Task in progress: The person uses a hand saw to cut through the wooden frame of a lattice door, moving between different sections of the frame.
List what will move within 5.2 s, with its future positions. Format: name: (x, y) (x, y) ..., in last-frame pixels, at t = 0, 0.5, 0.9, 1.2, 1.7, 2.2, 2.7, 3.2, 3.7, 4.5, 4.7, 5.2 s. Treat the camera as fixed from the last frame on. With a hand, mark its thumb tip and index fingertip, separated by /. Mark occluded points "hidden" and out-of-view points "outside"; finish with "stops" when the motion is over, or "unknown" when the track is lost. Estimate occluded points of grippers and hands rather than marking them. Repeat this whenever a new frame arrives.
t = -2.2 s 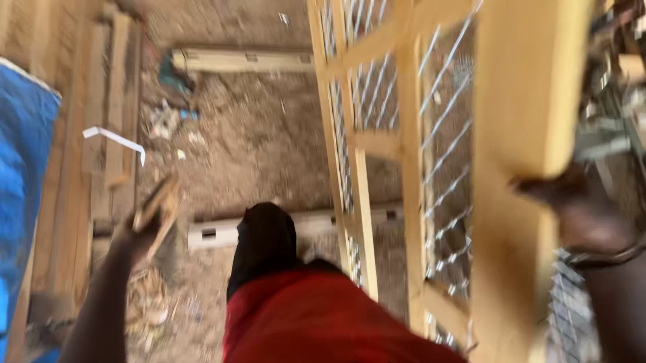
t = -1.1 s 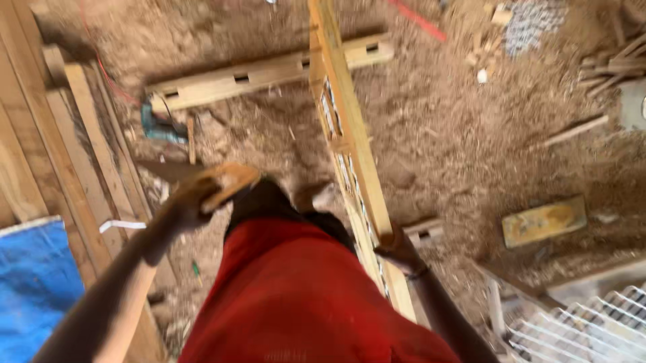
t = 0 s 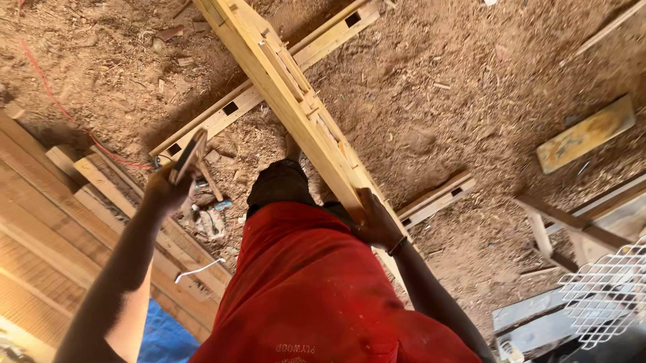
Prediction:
hand saw with wooden handle: (187, 163) (189, 162) (259, 146) (319, 125) (257, 104) (260, 98) (252, 92) (257, 98) (234, 77) (220, 64) (240, 89) (243, 99)
left hand: (192, 176)/(192, 175) (216, 200)/(220, 188) (327, 257)/(324, 243) (349, 211)/(354, 198) (300, 179)/(298, 129) (307, 186)/(299, 145) (307, 170)/(291, 139) (323, 179)/(301, 143) (285, 161)/(267, 129) (277, 145)/(254, 108) (284, 143)/(277, 132) (299, 162)/(283, 132)
right hand: (346, 221)/(354, 190) (374, 210)/(402, 169) (326, 271)/(335, 213) (345, 226)/(364, 187) (338, 218)/(336, 193) (337, 219)/(332, 184) (331, 221)/(319, 174) (343, 228)/(323, 175) (306, 198)/(292, 149) (296, 175)/(285, 127) (319, 207)/(302, 159) (320, 214)/(300, 160)

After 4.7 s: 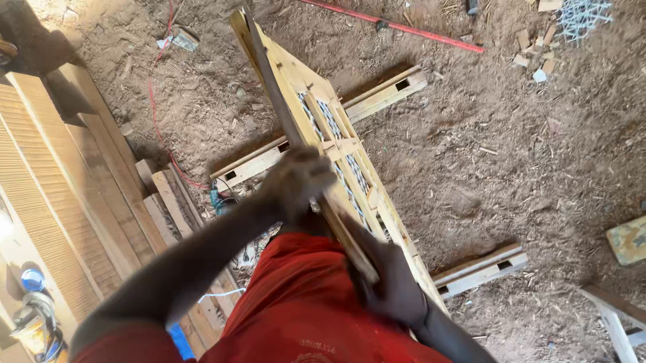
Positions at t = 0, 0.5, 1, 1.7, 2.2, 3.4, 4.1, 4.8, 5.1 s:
hand saw with wooden handle: (297, 141) (297, 149) (295, 130) (302, 158) (301, 137) (302, 129) (316, 148) (328, 159) (337, 173)
left hand: (329, 190)/(324, 179) (338, 208)/(328, 180) (331, 192)/(328, 168) (335, 190)/(324, 188) (334, 206)/(320, 181) (330, 199)/(321, 174) (350, 213)/(343, 180) (339, 222)/(337, 197) (351, 234)/(347, 205)
right hand: (352, 254)/(341, 205) (351, 260)/(337, 205) (342, 262)/(336, 208) (365, 268)/(351, 220) (345, 248)/(341, 198) (340, 250)/(339, 195) (377, 273)/(369, 216) (386, 289)/(374, 232) (368, 282)/(365, 235)

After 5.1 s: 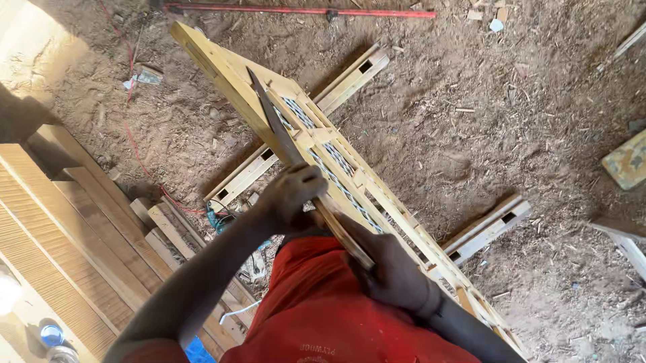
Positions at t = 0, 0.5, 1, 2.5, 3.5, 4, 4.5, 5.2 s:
hand saw with wooden handle: (295, 161) (308, 157) (313, 166) (313, 167) (325, 177) (337, 188) (333, 163) (300, 130)
left hand: (321, 216)/(319, 189) (344, 229)/(347, 211) (345, 225)/(343, 205) (361, 241)/(352, 210) (359, 235)/(358, 201) (388, 248)/(378, 224) (377, 211)/(372, 191) (330, 195)/(322, 168)
right hand: (349, 257)/(335, 213) (369, 268)/(350, 217) (380, 267)/(358, 217) (376, 266)/(353, 215) (392, 266)/(369, 217) (410, 281)/(389, 250) (404, 264)/(384, 214) (349, 225)/(337, 181)

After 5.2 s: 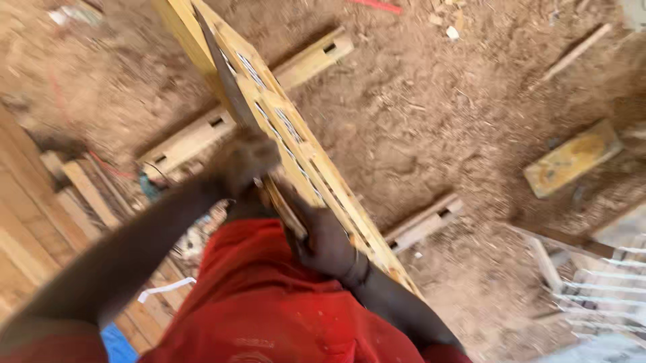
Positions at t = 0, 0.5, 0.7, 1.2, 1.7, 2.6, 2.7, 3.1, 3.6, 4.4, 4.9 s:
hand saw with wooden handle: (245, 119) (243, 125) (253, 138) (246, 133) (246, 129) (252, 115) (252, 114) (254, 125) (254, 141) (251, 116) (257, 146)
left hand: (273, 190)/(269, 161) (275, 194)/(269, 170) (279, 189)/(272, 165) (280, 183)/(281, 175) (279, 188)/(272, 168) (271, 176)/(278, 151) (273, 170)/(273, 162) (280, 180)/(278, 168) (276, 180)/(274, 167) (277, 172)/(273, 159) (281, 164)/(279, 147)
right hand: (288, 222)/(278, 175) (287, 226)/(274, 178) (289, 226)/(274, 179) (303, 240)/(293, 194) (288, 229)/(280, 187) (283, 198)/(275, 159) (284, 201)/(282, 163) (282, 209)/(278, 171) (268, 201)/(265, 162) (277, 197)/(276, 164) (284, 187)/(283, 157)

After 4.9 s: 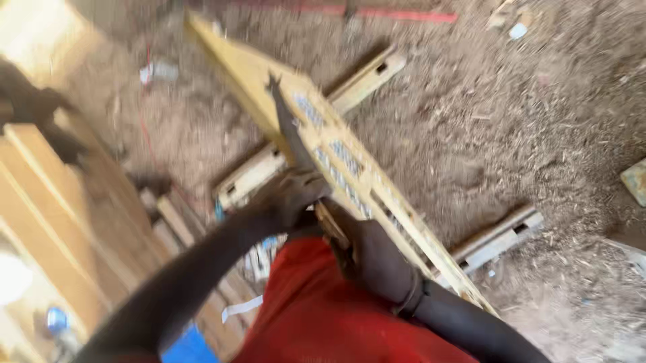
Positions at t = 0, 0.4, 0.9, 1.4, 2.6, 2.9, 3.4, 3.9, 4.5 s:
hand saw with wooden handle: (301, 156) (295, 139) (328, 174) (337, 177) (347, 180) (348, 164) (349, 185) (343, 166) (379, 206)
left hand: (326, 172)/(322, 155) (317, 175)/(318, 161) (346, 231)/(345, 203) (351, 241)/(356, 216) (356, 235)/(358, 224) (352, 232)/(359, 215) (361, 224)/(365, 217) (355, 225)/(361, 208) (371, 264)/(383, 247)
right hand: (330, 194)/(326, 165) (317, 204)/(311, 166) (358, 266)/(348, 223) (361, 259)/(353, 210) (363, 264)/(357, 213) (370, 258)/(365, 209) (379, 260)/(368, 214) (379, 263)/(369, 216) (401, 297)/(393, 249)

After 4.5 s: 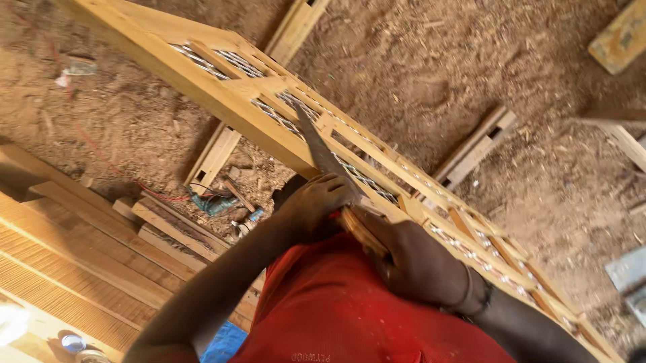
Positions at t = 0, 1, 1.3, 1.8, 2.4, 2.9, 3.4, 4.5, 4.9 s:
wooden lattice door with wire mesh: (363, 171) (363, 171) (363, 171) (363, 171) (363, 160) (347, 137) (343, 132) (436, 159) (436, 159)
hand saw with wooden handle: (331, 169) (341, 164) (339, 169) (348, 188) (384, 149) (391, 147) (350, 146) (384, 177) (381, 177)
left hand: (342, 229)/(350, 208) (357, 220)/(371, 201) (353, 225)/(369, 203) (364, 230)/(373, 207) (347, 103)/(342, 102) (354, 99)/(346, 100) (309, 96)/(308, 102) (414, 217)/(418, 210) (409, 212)/(413, 204)
right hand: (369, 256)/(350, 211) (386, 246)/(364, 206) (384, 251)/(364, 205) (379, 249)/(359, 212) (445, 207)/(440, 176) (453, 206)/(444, 167) (407, 216)/(396, 174) (443, 246)/(420, 201) (453, 251)/(423, 208)

